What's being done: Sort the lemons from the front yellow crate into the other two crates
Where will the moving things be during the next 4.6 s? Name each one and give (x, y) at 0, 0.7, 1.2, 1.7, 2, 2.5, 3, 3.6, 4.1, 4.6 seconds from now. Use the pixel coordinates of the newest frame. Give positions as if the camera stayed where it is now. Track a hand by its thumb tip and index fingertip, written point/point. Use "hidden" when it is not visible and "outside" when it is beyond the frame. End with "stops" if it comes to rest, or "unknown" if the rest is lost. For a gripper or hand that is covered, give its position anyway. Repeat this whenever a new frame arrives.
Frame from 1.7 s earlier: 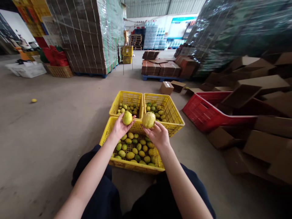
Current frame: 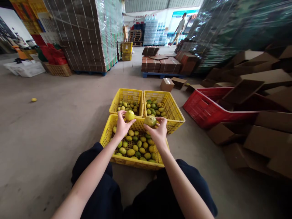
small yellow lemon: (130, 116) (135, 117) (134, 119) (134, 120) (134, 120) (135, 123) (129, 114) (131, 117) (133, 124) (134, 112)
large bumpy yellow-green lemon: (150, 121) (147, 120) (145, 122) (145, 125) (145, 124) (146, 125) (151, 118) (149, 120) (154, 123) (161, 124)
left hand: (135, 120)/(125, 113) (137, 120)/(133, 113) (130, 115)/(134, 116) (138, 118)/(137, 118) (133, 115)/(134, 118) (132, 116)/(138, 124) (136, 119)/(126, 112) (127, 112)/(134, 111) (136, 118)/(137, 119) (130, 102)/(130, 105)
right hand: (145, 125)/(156, 119) (146, 122)/(152, 116) (143, 122)/(144, 118) (141, 121)/(144, 120) (146, 118)/(144, 118) (149, 118)/(143, 123) (144, 122)/(155, 116) (154, 116)/(147, 115) (160, 116)/(154, 116) (165, 117)/(160, 116)

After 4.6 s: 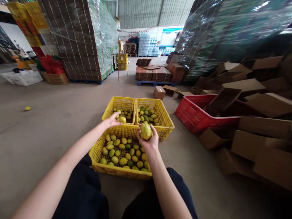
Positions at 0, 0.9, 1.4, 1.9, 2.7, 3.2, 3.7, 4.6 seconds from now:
large bumpy yellow-green lemon: (146, 131) (124, 167) hidden hidden hidden hidden hidden hidden
large pale green lemon: hidden hidden hidden hidden (127, 143) (156, 159) (157, 154) (154, 133)
small dark green lemon: (130, 164) (130, 164) (130, 164) (130, 164) (130, 164) (130, 164) (127, 151) (118, 119)
left hand: (118, 110)/(119, 113) (110, 155)/(110, 152) (106, 156)/(106, 154) (105, 153)/(108, 151) (127, 144)/(126, 144) (126, 153)/(127, 155) unknown
right hand: (149, 125)/(145, 124) (122, 156)/(120, 159) (146, 128)/(144, 128) (141, 150)/(141, 152) (147, 148)/(146, 149) (150, 147)/(153, 148) (155, 146)/(154, 145) (157, 128)/(153, 126)

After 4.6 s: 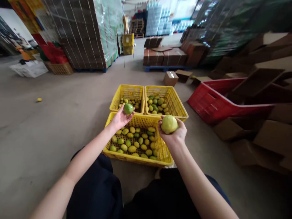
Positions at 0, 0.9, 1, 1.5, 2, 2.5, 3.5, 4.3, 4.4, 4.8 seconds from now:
large pale green lemon: (169, 124) (150, 118) (149, 118) (146, 117) (147, 118) (143, 122) (147, 118) (148, 123) stops
small dark green lemon: (128, 109) (130, 115) (130, 116) (128, 116) (131, 116) (131, 119) (133, 115) (129, 117) (128, 118) (131, 119)
left hand: (124, 106)/(131, 106) (136, 116)/(130, 111) (137, 118)/(130, 111) (137, 118)/(126, 111) (130, 111)/(132, 114) (128, 112)/(134, 119) (139, 120)/(133, 111) (126, 112)/(131, 114) (126, 111)/(131, 115) (127, 112)/(134, 110)
right hand: (173, 119)/(168, 116) (146, 119)/(154, 111) (142, 120)/(153, 111) (139, 121)/(149, 112) (145, 117)/(151, 114) (145, 114)/(139, 119) (141, 121)/(150, 114) (149, 114)/(146, 117) (150, 115)/(146, 117) (151, 118)/(146, 118)

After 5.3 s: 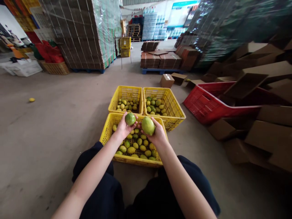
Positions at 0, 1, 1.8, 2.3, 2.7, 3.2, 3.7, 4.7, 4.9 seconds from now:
large pale green lemon: (148, 126) (152, 122) (167, 121) (165, 119) (144, 146) (161, 97) hidden hidden hidden
small dark green lemon: (130, 119) (125, 118) (141, 174) (139, 91) hidden hidden hidden hidden hidden
large mottled yellow-green lemon: hidden hidden hidden hidden hidden hidden (113, 140) (113, 137) (131, 136)
left hand: (127, 112)/(135, 113) (121, 113)/(124, 111) (149, 156)/(155, 157) (127, 117)/(129, 114) (126, 141)/(126, 140) (116, 143)/(115, 140) (110, 148)/(113, 149) (118, 142)/(117, 137) (133, 140)/(128, 137)
right hand: (149, 117)/(146, 118) (156, 114)/(150, 113) (171, 114)/(168, 111) (167, 113)/(164, 111) (141, 139)/(139, 140) (167, 109)/(162, 110) (159, 141)/(156, 140) (163, 144)/(161, 145) (156, 144)/(155, 142)

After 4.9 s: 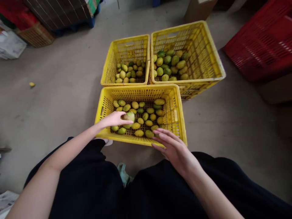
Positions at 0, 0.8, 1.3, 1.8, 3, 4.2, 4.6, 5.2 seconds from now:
large mottled yellow-green lemon: (129, 117) (174, 151) (176, 148) (163, 145) (153, 83) (141, 84) (138, 86) (138, 82)
smooth yellow-green lemon: (122, 131) (122, 131) (124, 128) (127, 124) (86, 82) (93, 89) (90, 90) (88, 84)
left hand: (131, 123)/(127, 117) (124, 128)/(123, 126) unknown
right hand: (159, 133)/(159, 128) (169, 137)/(167, 133) (171, 136)/(169, 134) (158, 131)/(160, 130) (131, 92)/(151, 67) (135, 86)/(142, 75) (129, 90)/(140, 80) (140, 84)/(150, 80)

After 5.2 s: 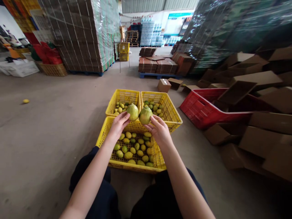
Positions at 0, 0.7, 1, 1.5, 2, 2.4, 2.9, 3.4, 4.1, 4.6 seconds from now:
large mottled yellow-green lemon: (146, 116) (143, 117) (143, 119) (139, 120) (138, 123) (144, 121) (145, 121) (142, 123) stops
smooth yellow-green lemon: (133, 112) (131, 114) (131, 115) (127, 115) (127, 117) (126, 118) stops
left hand: (131, 114)/(129, 112) (133, 115)/(134, 113) (130, 114)/(131, 114) (124, 114)/(126, 112) unknown
right hand: (150, 116)/(151, 116) (141, 117)/(141, 116) (143, 117)/(143, 119) (141, 120)/(141, 116) (134, 119)/(134, 119) (147, 113)/(139, 112) (154, 113)/(147, 108) (146, 115)/(144, 112) (147, 116)/(144, 109) (147, 116)/(145, 109)

